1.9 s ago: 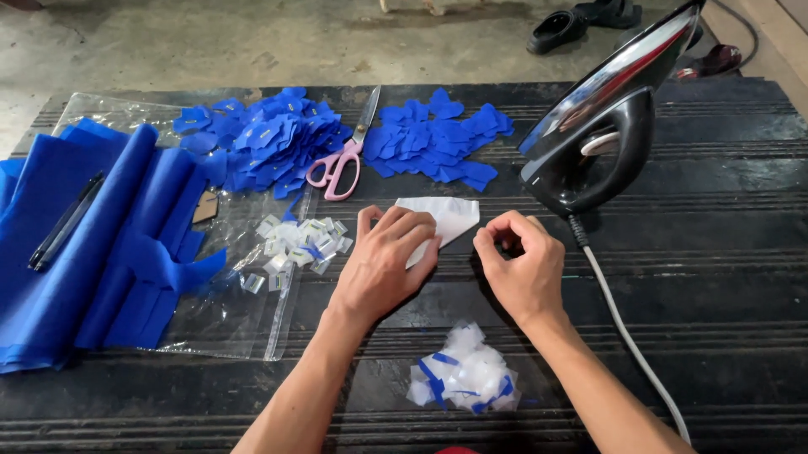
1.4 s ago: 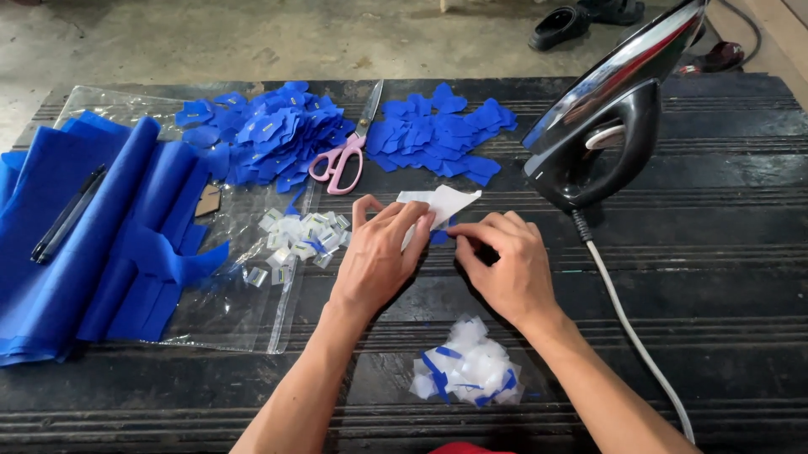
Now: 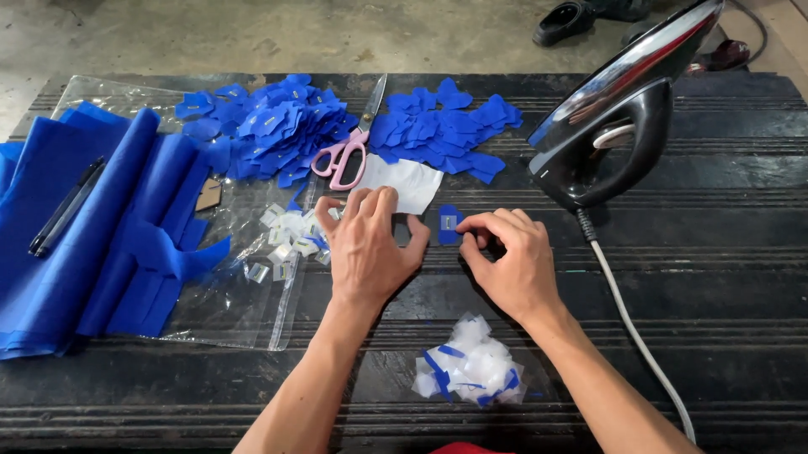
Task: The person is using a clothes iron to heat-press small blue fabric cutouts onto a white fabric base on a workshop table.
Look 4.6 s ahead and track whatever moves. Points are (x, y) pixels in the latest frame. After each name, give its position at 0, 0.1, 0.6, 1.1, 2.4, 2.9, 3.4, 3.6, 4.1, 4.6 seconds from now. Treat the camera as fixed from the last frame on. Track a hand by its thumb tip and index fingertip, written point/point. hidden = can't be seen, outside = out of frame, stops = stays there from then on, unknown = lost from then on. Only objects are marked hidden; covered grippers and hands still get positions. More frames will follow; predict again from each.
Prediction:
clear backing film square: (448, 223) (448, 223) (448, 223) (449, 224) (448, 227) (448, 227) (449, 226) (448, 227) (470, 229) (463, 281)
left hand: (409, 220)/(396, 206) (419, 219)/(396, 205) (445, 229)/(442, 201) (445, 238)/(441, 212) stops
right hand: (468, 238)/(460, 235) (468, 237)/(461, 233) (459, 230)/(458, 211) (456, 229)/(456, 212) (456, 224)/(457, 216) (456, 228)/(457, 216) (456, 227)/(457, 219) (455, 227)/(457, 221) (479, 227)/(484, 230) (470, 261)/(464, 226)

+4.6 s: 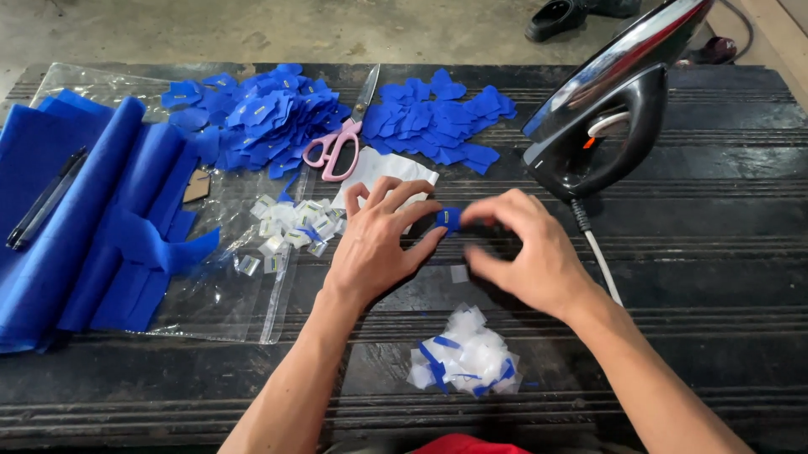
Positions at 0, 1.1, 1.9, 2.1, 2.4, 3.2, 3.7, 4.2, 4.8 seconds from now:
blue fabric cutout with printed logo: (448, 219) (458, 211) (452, 215) (451, 215) (451, 216) (435, 202) (406, 178) hidden hidden
left hand: (441, 230)/(440, 210) (444, 225)/(438, 176) (440, 224)/(436, 179) (438, 219)/(434, 181) (437, 217)/(435, 207) (419, 205)/(420, 201) (388, 185)/(389, 181) (275, 125)/(276, 132) (429, 209)/(431, 195)
right hand: (466, 254)/(460, 218) (449, 217)/(464, 191) (449, 215)/(460, 196) (458, 208)/(456, 194) (456, 208)/(455, 196) (451, 294)/(458, 222) (480, 212)/(475, 203) (483, 214)/(475, 206) (462, 211)/(468, 176)

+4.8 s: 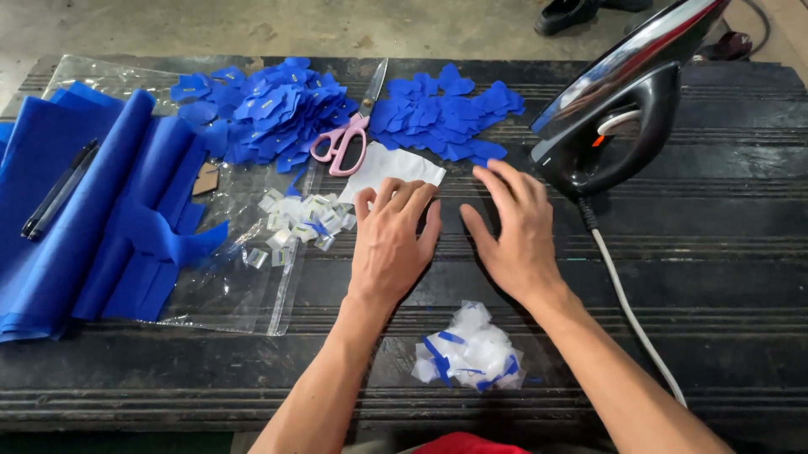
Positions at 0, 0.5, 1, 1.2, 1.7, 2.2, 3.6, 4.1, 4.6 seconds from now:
blue fabric scrap strip: hidden (485, 171) (467, 185) (466, 193) (458, 208) (451, 207) (453, 328) stops
plain blue fabric cutout: hidden hidden (471, 159) (481, 160) (482, 163) (482, 163) (493, 171) (452, 220) (450, 216)
left hand: (436, 204)/(437, 189) (439, 211)/(448, 193) (459, 229)/(466, 206) (456, 223)/(462, 208) (414, 217)/(437, 193) (416, 215)/(435, 197) (415, 212)/(435, 193) (423, 215)/(443, 210) (427, 220)/(443, 224)
right hand: (468, 206)/(475, 171) (468, 211)/(474, 190) (477, 202)/(480, 170) (498, 206)/(488, 174) (472, 213)/(472, 210) (465, 217)/(467, 215) (479, 203)/(496, 182) (465, 222)/(461, 214) (466, 221)/(461, 214)

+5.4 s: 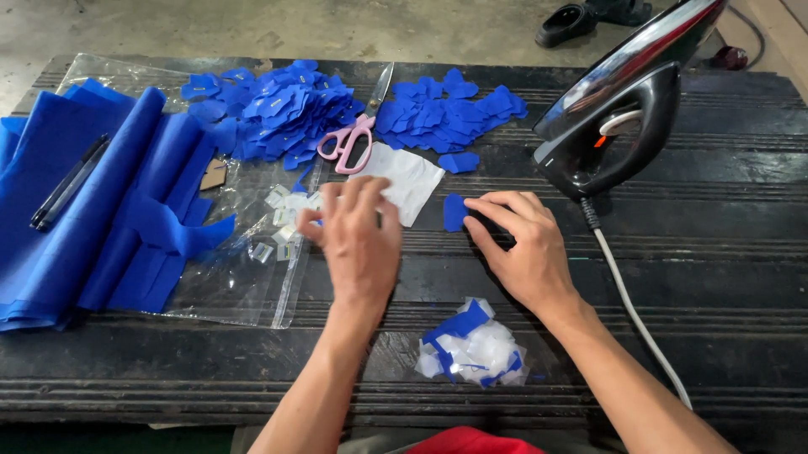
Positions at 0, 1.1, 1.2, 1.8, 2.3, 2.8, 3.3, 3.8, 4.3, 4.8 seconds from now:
clear heat-transfer label: hidden hidden (326, 177) (407, 193) (475, 207) (474, 207) (470, 210) (468, 210) (475, 200) (452, 210)
left hand: (377, 204)/(391, 186) (318, 193)/(313, 194) (321, 180)/(317, 181) (463, 208)/(472, 197) (465, 208)/(477, 181) (464, 211)/(470, 179) (464, 208)/(462, 176) (460, 209)/(459, 172) (429, 203)/(446, 187) (444, 224)/(443, 200)
right hand: (467, 219)/(466, 205) (469, 217)/(466, 208) (469, 218)/(466, 209) (468, 222)/(471, 205) (469, 219)/(475, 193) (473, 216)/(480, 196) (469, 218)/(476, 199) (466, 219)/(470, 206) (481, 214)/(482, 202) (460, 217)/(461, 205)

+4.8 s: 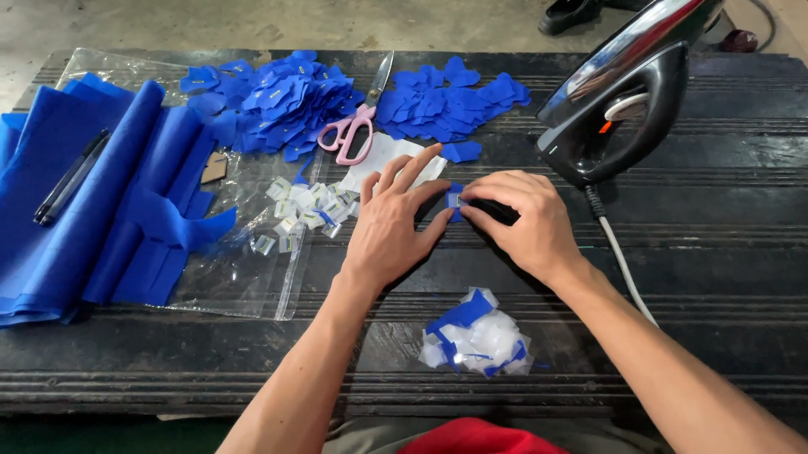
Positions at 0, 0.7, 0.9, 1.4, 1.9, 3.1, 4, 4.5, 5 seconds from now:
right hand: (464, 206)/(464, 193) (462, 206)/(463, 188) (465, 205)/(466, 189) (461, 203)/(458, 178) stops

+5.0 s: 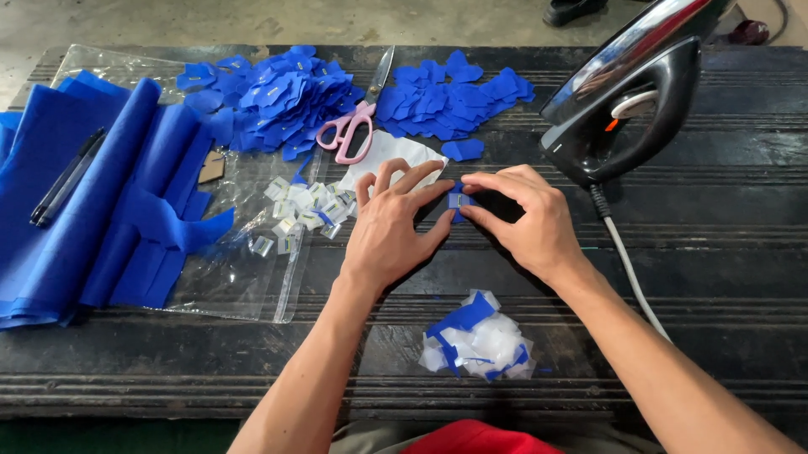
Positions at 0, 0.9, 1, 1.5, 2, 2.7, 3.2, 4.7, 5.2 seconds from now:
white fabric square: (391, 168) (391, 168) (391, 168) (391, 168) (391, 168) (405, 168) (438, 176) (454, 205) (457, 206)
left hand: (448, 216)/(452, 188) (449, 216)/(453, 187) (449, 216)/(452, 187) (447, 216)/(453, 187) (423, 201)/(413, 154) (413, 183)/(406, 166) (427, 183)/(431, 168) (438, 195)/(434, 190) (452, 211)/(446, 192)
right hand: (459, 206)/(462, 178) (461, 206)/(462, 179) (462, 207)/(462, 179) (462, 206)/(463, 177) (466, 206)/(467, 172) (475, 184)/(473, 169) (474, 158)/(456, 162) (474, 213)/(488, 187) (476, 212)/(486, 187)

